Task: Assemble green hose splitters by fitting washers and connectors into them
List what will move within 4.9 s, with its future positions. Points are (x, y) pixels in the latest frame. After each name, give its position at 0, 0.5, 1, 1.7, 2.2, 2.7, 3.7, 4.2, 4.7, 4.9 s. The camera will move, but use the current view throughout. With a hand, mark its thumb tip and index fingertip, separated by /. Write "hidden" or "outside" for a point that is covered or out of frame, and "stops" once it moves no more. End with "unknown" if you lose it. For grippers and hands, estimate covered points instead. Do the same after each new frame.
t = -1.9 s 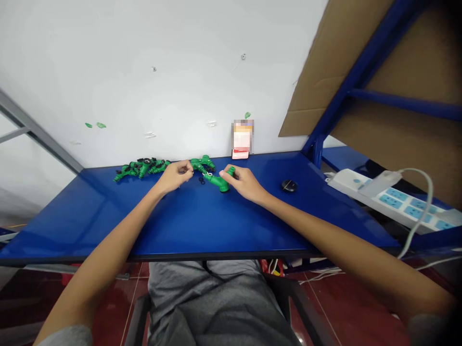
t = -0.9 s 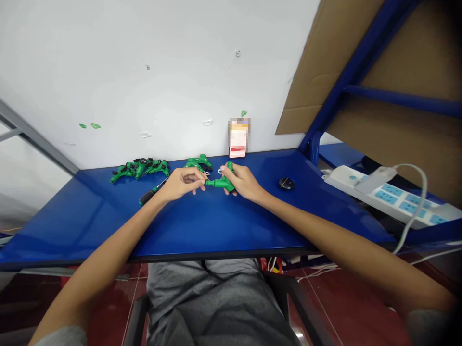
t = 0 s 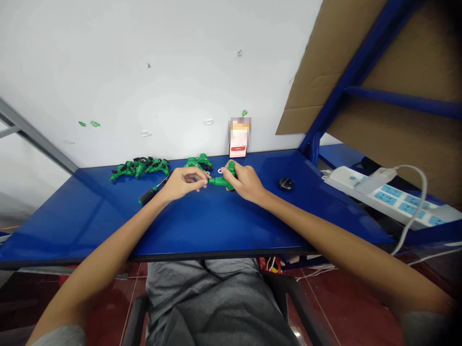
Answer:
green hose splitter: (224, 180) (224, 179) (219, 176) (220, 171) (217, 185) (220, 187) (220, 184) (220, 184) (220, 179) (220, 179)
left hand: (210, 182)/(206, 183) (211, 183)/(209, 177) (207, 182)/(204, 176) (200, 183)/(205, 183) (201, 170)/(200, 169) (206, 175)/(206, 173) (207, 177)/(209, 173) (210, 178)/(209, 170) (207, 179)/(208, 169) (208, 180)/(205, 177)
right hand: (220, 168)/(224, 175) (220, 167)/(225, 174) (215, 175)/(220, 173) (218, 170)/(215, 164) (214, 185)/(208, 178) (214, 187)/(208, 181) (215, 182)/(210, 179) (215, 185)/(209, 177) (217, 182)/(208, 173) (219, 180)/(208, 173)

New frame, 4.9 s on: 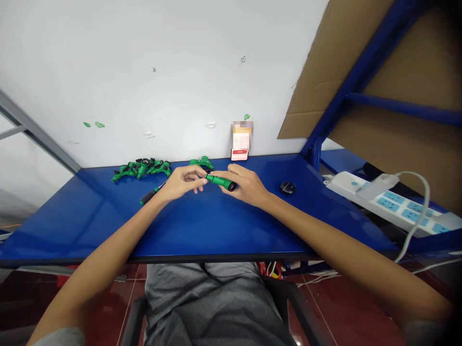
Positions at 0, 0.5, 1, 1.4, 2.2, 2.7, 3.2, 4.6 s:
green hose splitter: (222, 182) (221, 184) (216, 182) (210, 196) (210, 195) (212, 199) (213, 204) (212, 199)
left hand: (210, 183)/(207, 179) (210, 183)/(207, 178) (205, 177)/(204, 172) (199, 175)/(199, 179) (194, 183)/(204, 183) (192, 183)/(198, 183) (190, 173)/(195, 164) (200, 179)/(202, 174)
right hand: (220, 183)/(210, 176) (222, 183)/(209, 178) (217, 187)/(213, 181) (212, 202)/(209, 192) (226, 181)/(219, 179) (222, 198)/(215, 196) (224, 196)/(216, 200) (224, 190)/(218, 192)

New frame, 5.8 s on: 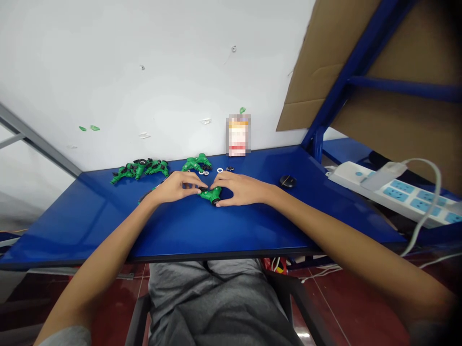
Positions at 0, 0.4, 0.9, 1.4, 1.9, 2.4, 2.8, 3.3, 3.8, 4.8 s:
green hose splitter: (212, 194) (212, 194) (213, 194) (211, 195) (213, 195) (211, 199) (210, 198) (210, 199) (209, 198) (201, 191)
left hand: (203, 191)/(209, 189) (206, 194)/(210, 191) (207, 194)/(212, 193) (206, 191)/(210, 192) (204, 191)/(203, 192) (205, 191)/(200, 193) (204, 189)/(201, 190) (204, 190)/(198, 192) (205, 188)/(204, 188) (205, 184)/(204, 183)
right hand: (217, 205)/(210, 192) (216, 206)/(210, 191) (216, 206)/(211, 193) (215, 206)/(212, 193) (215, 206)/(213, 193) (206, 213)/(213, 197) (203, 211)/(213, 197) (202, 212)/(214, 197) (204, 207)/(214, 201) (210, 189)/(210, 186)

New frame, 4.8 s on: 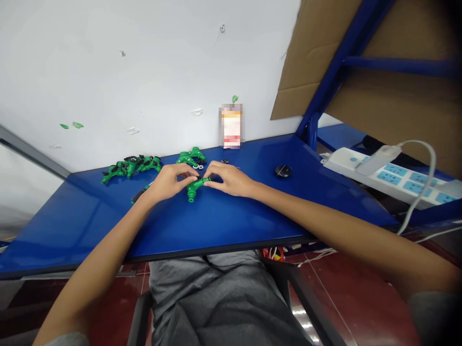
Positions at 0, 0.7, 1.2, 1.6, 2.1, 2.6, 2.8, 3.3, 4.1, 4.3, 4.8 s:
green hose splitter: (196, 186) (213, 180) (199, 189) (197, 194) stops
small metal screw: (238, 168) (238, 168) (238, 168) (238, 168) (238, 168) (238, 168) (237, 168) (238, 170) (209, 173) (205, 172) (204, 178)
left hand: (199, 179)/(198, 178) (210, 177)/(204, 175) (203, 178)/(203, 179) (203, 184)/(203, 184) (193, 171)/(194, 175) (206, 185)/(205, 185) (205, 185)/(204, 185) (198, 176)/(200, 174) (160, 163)/(160, 166) (153, 185)/(141, 186) (143, 190)/(138, 191)
right hand: (205, 184)/(205, 181) (209, 163)/(213, 166) (201, 179)/(199, 173) (203, 190)/(199, 183) (207, 182)/(203, 172) (241, 171)/(240, 168) (241, 168)/(241, 170) (242, 169)/(241, 172) (214, 173)/(210, 175) (209, 171)/(207, 173) (206, 176)/(201, 166)

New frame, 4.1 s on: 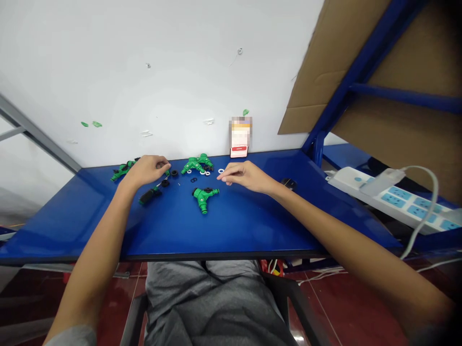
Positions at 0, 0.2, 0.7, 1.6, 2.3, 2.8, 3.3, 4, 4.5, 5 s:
green and black screwdriver: (149, 195) (149, 195) (144, 188) (153, 148) (182, 158) (183, 159) (188, 160) (195, 161) (196, 158) (202, 158)
small metal screw: (218, 179) (215, 178) (212, 183) (208, 180) (208, 184) (207, 184) (206, 185) stops
left hand: (170, 165)/(169, 168) (160, 186)/(148, 186) (150, 190)/(146, 190) (160, 146)/(156, 149) (187, 158)/(187, 157) (191, 163)/(189, 160) (194, 165)/(195, 155) (198, 167)/(200, 157) (201, 164)/(202, 155) (206, 165)/(207, 156)
right hand: (221, 179)/(217, 181) (217, 177)/(214, 179) (213, 182)/(208, 172) (210, 181)/(211, 181) (208, 187)/(209, 187) (209, 186)/(208, 187) (207, 186)/(207, 187) (206, 188)/(206, 188) (208, 192)/(206, 189) (205, 194)/(204, 191)

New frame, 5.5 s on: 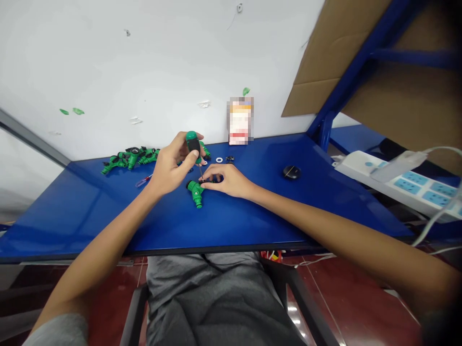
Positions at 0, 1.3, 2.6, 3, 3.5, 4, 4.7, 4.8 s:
green and black screwdriver: (194, 147) (192, 143) (206, 151) (201, 148) (187, 149) (196, 151) stops
left hand: (202, 153)/(203, 140) (200, 134)/(209, 129) (223, 160)/(226, 143) (217, 151)/(223, 136) (191, 142)/(193, 141) (214, 161)/(219, 141) (205, 156)/(213, 150) (212, 162)/(214, 152)

